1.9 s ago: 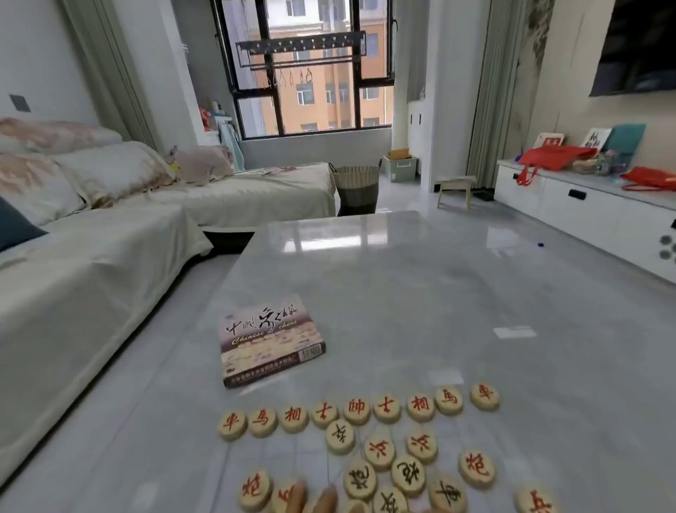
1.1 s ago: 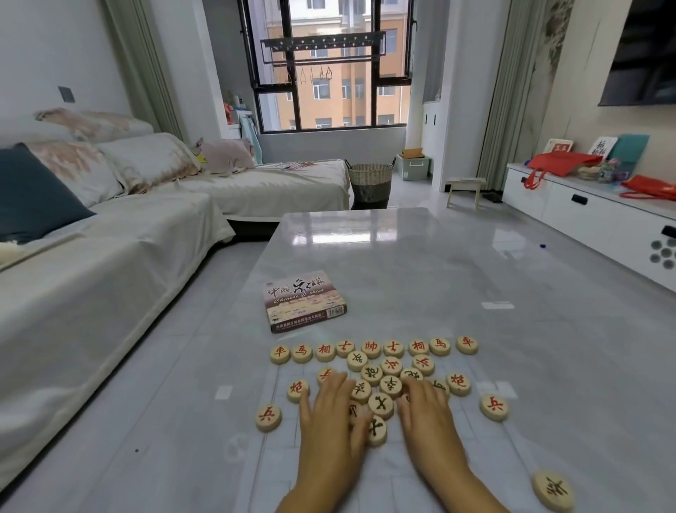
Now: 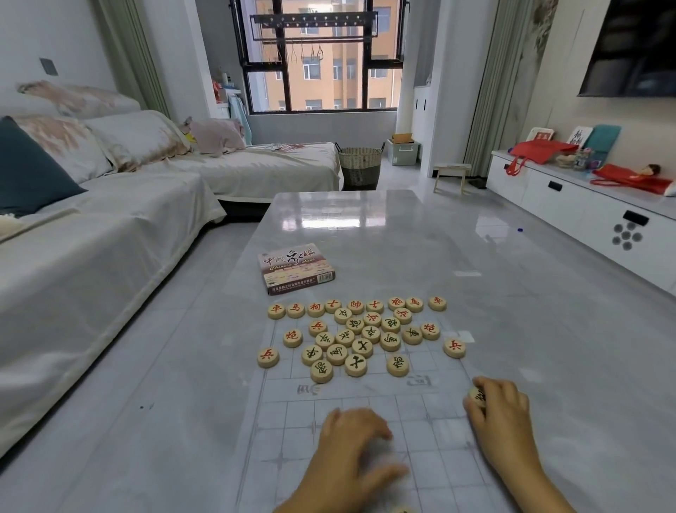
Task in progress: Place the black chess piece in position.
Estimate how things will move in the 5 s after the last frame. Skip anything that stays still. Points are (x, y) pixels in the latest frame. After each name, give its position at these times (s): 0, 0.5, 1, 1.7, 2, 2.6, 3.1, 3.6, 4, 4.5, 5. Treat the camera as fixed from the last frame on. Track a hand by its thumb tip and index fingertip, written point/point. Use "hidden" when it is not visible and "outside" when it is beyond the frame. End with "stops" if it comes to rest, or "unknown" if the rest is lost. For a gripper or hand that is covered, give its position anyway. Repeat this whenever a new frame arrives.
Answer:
black general chess piece: hidden (338, 412) (300, 379) (305, 383) (381, 501) outside stops
black soldier chess piece: (477, 397) (470, 397) (429, 360) (423, 366) (430, 407) (431, 418) (432, 410) (428, 385) stops
black advisor chess piece: (356, 365) (356, 365) (356, 365) (356, 365) (356, 365) (356, 365) (356, 365) (354, 364) (396, 390) (430, 410) (432, 410)
black advisor chess piece: (362, 348) (362, 348) (362, 348) (362, 348) (362, 348) (362, 348) (362, 348) (362, 348) (362, 348) (362, 348) (366, 380)
left hand: (406, 456)/(400, 425) (364, 415)/(348, 379) (307, 381)/(289, 356) (314, 386)/(305, 364) outside/(388, 474) outside/(395, 491) outside/(382, 484) (317, 428)/(320, 422) (314, 428)/(319, 421) (354, 362)/(348, 347) (375, 378)/(363, 366)
right hand: (471, 400)/(475, 382) (454, 400)/(463, 374) (419, 362)/(426, 337) (416, 367)/(419, 343) (420, 409)/(421, 374) (417, 427)/(424, 384) (422, 411)/(428, 381) (346, 370)/(355, 344) (387, 388)/(391, 365) (417, 417)/(425, 390) (420, 415)/(427, 389)

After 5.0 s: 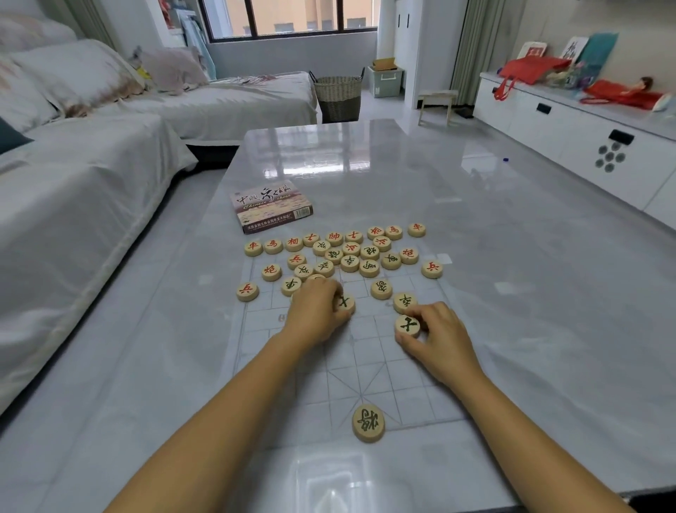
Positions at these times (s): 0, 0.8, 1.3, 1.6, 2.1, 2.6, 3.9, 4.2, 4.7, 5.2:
black advisor chess piece: (408, 326) (406, 408) (405, 415) stops
black advisor chess piece: (344, 305) (325, 424) (330, 431) stops
black elephant chess piece: (381, 289) (381, 289) (381, 289) (381, 289) (381, 289) (381, 289) (399, 316) (398, 317) (398, 316) (407, 317)
black elephant chess piece: (301, 300) (301, 300) (301, 300) (301, 300) (301, 300) (301, 300) (301, 300) (301, 300) (300, 287) (300, 285)
left hand: (353, 302)/(341, 292) (333, 434)/(330, 391) (336, 438)/(335, 394) (336, 448)/(330, 396) (338, 447)/(328, 397) (293, 370)/(291, 348) (295, 336)/(293, 322) (307, 315)/(292, 298) (305, 288)/(291, 282) (306, 288)/(292, 275)
right hand: (397, 331)/(403, 308) (390, 425)/(393, 385) (393, 429)/(387, 388) (393, 429)/(387, 388) (393, 431)/(387, 384) (415, 363)/(407, 349) (386, 319)/(392, 299) (387, 320)/(394, 299) (388, 321)/(396, 298) (397, 319)/(398, 300)

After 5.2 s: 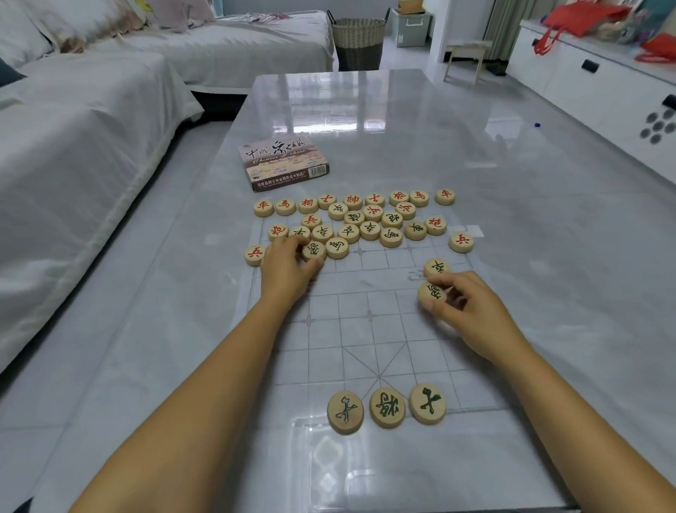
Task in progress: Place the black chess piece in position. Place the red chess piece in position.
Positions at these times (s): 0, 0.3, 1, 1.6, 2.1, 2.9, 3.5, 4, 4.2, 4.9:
black elephant chess piece: (432, 294) (470, 384) (464, 399) stops
black elephant chess piece: (314, 251) (300, 311) (300, 412) stops
black horse chess piece: (391, 237) (391, 237) (391, 237) (391, 237) (391, 237) (391, 237) (391, 237) (386, 250) (385, 257) (383, 285)
black chariot chess piece: (415, 230) (415, 230) (415, 230) (415, 230) (415, 230) (415, 227) (376, 301) stops
black cannon chess piece: (392, 220) (392, 220) (392, 220) (392, 220) (392, 220) (392, 220) (392, 220) (383, 227) (358, 256) (332, 315)
left hand: (321, 254)/(305, 240) (309, 323)/(303, 301) (307, 427)/(302, 389) (310, 432)/(300, 381) (293, 385)/(287, 358) (280, 310)/(282, 316) (278, 311)/(282, 317) (275, 306)/(279, 315) stops
right hand: (422, 296)/(424, 274) (457, 401)/(455, 371) (452, 420)/(452, 387) (449, 419)/(450, 383) (451, 416)/(450, 377) (395, 232)/(407, 215) (391, 249)/(386, 241) (376, 231)/(380, 215) (363, 260)/(362, 247) (358, 219)/(360, 198)

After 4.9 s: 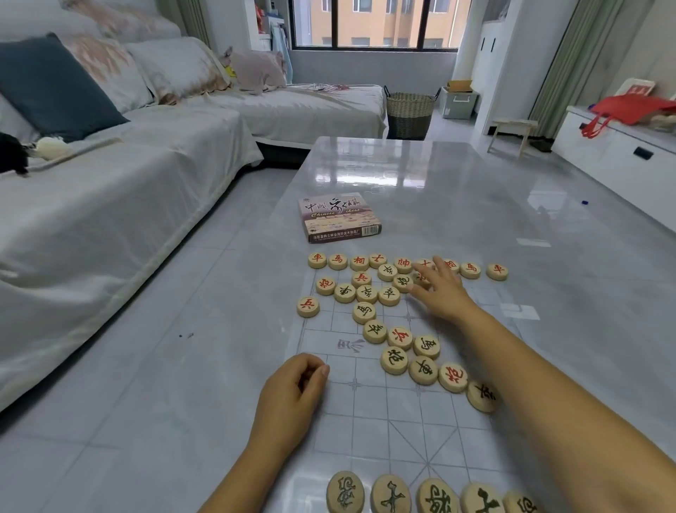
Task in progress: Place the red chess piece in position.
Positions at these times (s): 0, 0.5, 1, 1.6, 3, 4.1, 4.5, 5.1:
black horse chess piece: (364, 312) (364, 312) (364, 312) (364, 312) (364, 312) (364, 312) (363, 354) (542, 430)
black chariot chess piece: (344, 292) (344, 292) (344, 292) (344, 292) (347, 312) (329, 385) (329, 385) (326, 370)
left hand: (323, 365)/(329, 375) (323, 366)/(328, 377) (321, 369)/(327, 378) (323, 373)/(329, 375) (347, 317)/(347, 296) (331, 394)/(327, 358) (335, 397)/(324, 354) (327, 374)/(322, 345)
right hand: (409, 283)/(411, 263) (411, 336)/(392, 319) (519, 366)/(505, 356) (508, 387)/(500, 377) (504, 383)/(500, 380) (502, 382)/(497, 374) (351, 351)/(370, 329) (526, 436)/(514, 400)

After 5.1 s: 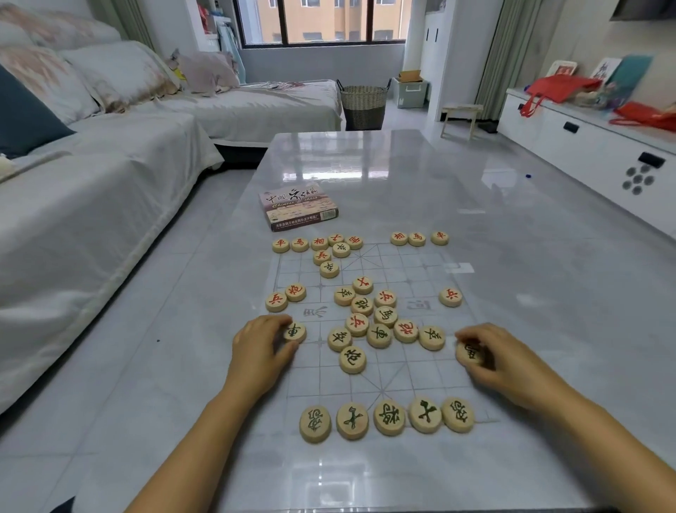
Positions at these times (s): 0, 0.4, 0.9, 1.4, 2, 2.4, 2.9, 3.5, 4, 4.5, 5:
black horse chess piece: (471, 352) (481, 350) (480, 351) (476, 354) (494, 384) (497, 403) (494, 409) stops
black horse chess piece: (386, 316) (386, 316) (386, 312) (264, 376) (270, 418) (265, 417) (271, 421) (282, 423) stops
left hand: (296, 337)/(289, 313) (381, 313)/(386, 298) (382, 313)/(392, 297) (267, 390)/(266, 362) (278, 443)/(267, 389) (274, 440)/(271, 384) (280, 448)/(281, 386) (282, 437)/(288, 398) (283, 441)/(289, 402) (273, 409)/(276, 385) (337, 253)/(339, 235)
right hand: (461, 359)/(451, 334) (461, 365)/(468, 331) (466, 366)/(467, 335) (471, 368)/(469, 340) (492, 397)/(488, 365) (498, 425)/(486, 384) (487, 429)/(484, 393) (490, 431)/(486, 403) (496, 439)/(487, 400) (492, 397)/(487, 378) (458, 295)/(456, 296)

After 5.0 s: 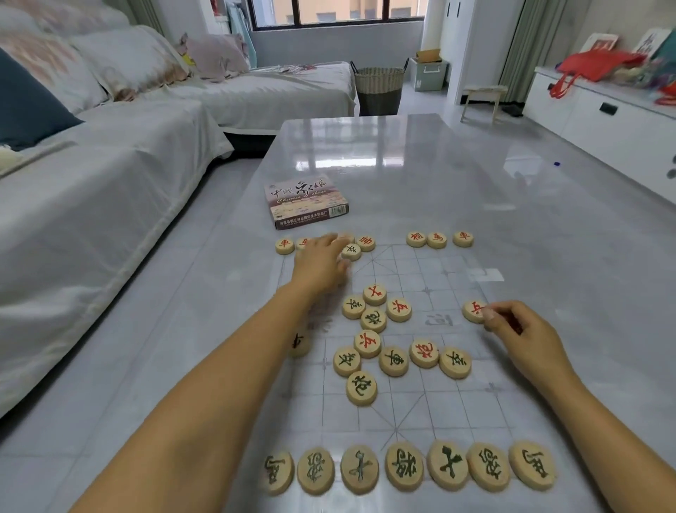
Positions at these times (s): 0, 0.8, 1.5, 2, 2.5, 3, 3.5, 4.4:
black chariot chess piece: (299, 344) (299, 344) (299, 344) (299, 344) (299, 344) (299, 344) (299, 344) (521, 384)
black soldier chess piece: (351, 251) (336, 276) (318, 307) (229, 416) (237, 419) (257, 380) (262, 359) hidden
left hand: (345, 256)/(348, 235) (330, 284)/(335, 273) (327, 311)/(326, 284) (238, 421)/(235, 388) (248, 423)/(242, 386) (267, 379)/(259, 349) (274, 362)/(265, 332) (271, 341)/(263, 324)
right hand: (485, 310)/(483, 311) (484, 311)/(482, 313) (488, 312)/(485, 314) (502, 343)/(496, 338) (499, 343)/(491, 339) (463, 323)/(455, 321) (316, 331)/(316, 321) (516, 402)/(509, 368)

